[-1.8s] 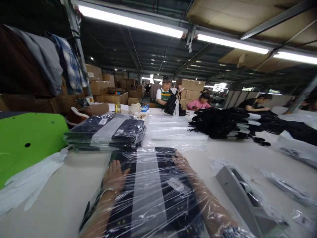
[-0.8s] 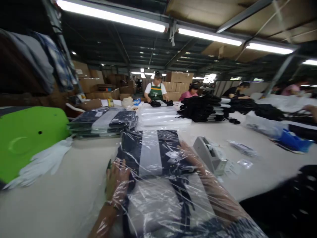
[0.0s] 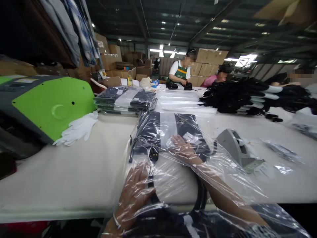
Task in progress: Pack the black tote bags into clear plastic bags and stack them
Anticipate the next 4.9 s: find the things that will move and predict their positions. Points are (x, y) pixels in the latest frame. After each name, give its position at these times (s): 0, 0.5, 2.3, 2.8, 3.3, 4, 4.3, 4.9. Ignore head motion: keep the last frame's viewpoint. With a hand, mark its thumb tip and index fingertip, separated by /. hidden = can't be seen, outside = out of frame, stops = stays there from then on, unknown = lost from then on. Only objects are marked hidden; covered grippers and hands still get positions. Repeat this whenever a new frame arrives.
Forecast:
clear plastic bag: (172, 165) (171, 169) (172, 155) stops
white barcode sticker: hidden hidden hidden hidden hidden (129, 147) (138, 147) (126, 139)
left hand: (150, 189)/(150, 170) outside/(119, 217) unknown

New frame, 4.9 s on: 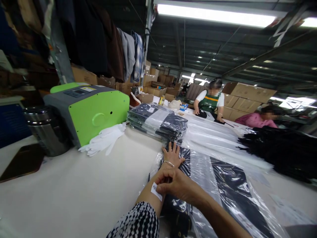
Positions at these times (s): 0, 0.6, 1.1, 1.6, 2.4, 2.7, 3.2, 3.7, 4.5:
clear plastic bag: (207, 202) (207, 202) (207, 202) (207, 202) (207, 202) (207, 202) outside outside outside
white barcode sticker: (157, 191) (187, 153) (183, 156) stops
right hand: (157, 191)/(154, 186) (187, 153)/(188, 152) (183, 156)/(183, 154) (182, 156)/(183, 152) (179, 210)/(176, 182) outside/(180, 213) outside unknown

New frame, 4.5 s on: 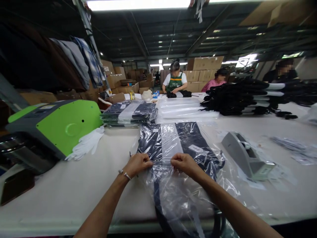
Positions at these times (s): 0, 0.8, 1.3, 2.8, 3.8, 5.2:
black tote bag with white paper band: (171, 145) (171, 145) (171, 145) (171, 145) (171, 145) (178, 140)
clear plastic bag: (174, 169) (175, 169) (174, 167) (175, 168) (176, 168) (175, 155)
left hand: (151, 164)/(148, 166) (164, 163)/(161, 162) (164, 161)/(160, 162) (164, 162)/(160, 162) (139, 150)/(132, 144) (180, 193)/(188, 168)
right hand: (172, 163)/(172, 164) (179, 159)/(179, 159) unknown

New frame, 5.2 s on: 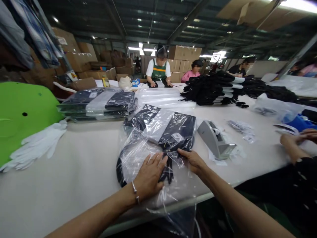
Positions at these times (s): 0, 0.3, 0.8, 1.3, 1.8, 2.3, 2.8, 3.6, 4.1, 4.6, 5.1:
clear plastic bag: (155, 147) (154, 147) (153, 150) (154, 152) (152, 154) (154, 154) (150, 146) (154, 141) stops
left hand: (160, 183)/(167, 158) (142, 168)/(151, 151) (146, 181)/(158, 180) (153, 222)/(151, 217) outside (147, 182)/(154, 170) (136, 177)/(143, 176) (145, 137)/(146, 137) (142, 135)/(144, 137) (145, 136)/(145, 138) (146, 136)/(146, 138)
right hand: (177, 151)/(180, 149) (180, 166)/(180, 163) (172, 208)/(160, 204) (172, 215)/(168, 208) (173, 229)/(162, 216) outside/(158, 228) (164, 188)/(152, 182) (145, 138)/(148, 140) (147, 139)/(149, 139) (148, 138)/(150, 138) (176, 136)/(176, 136)

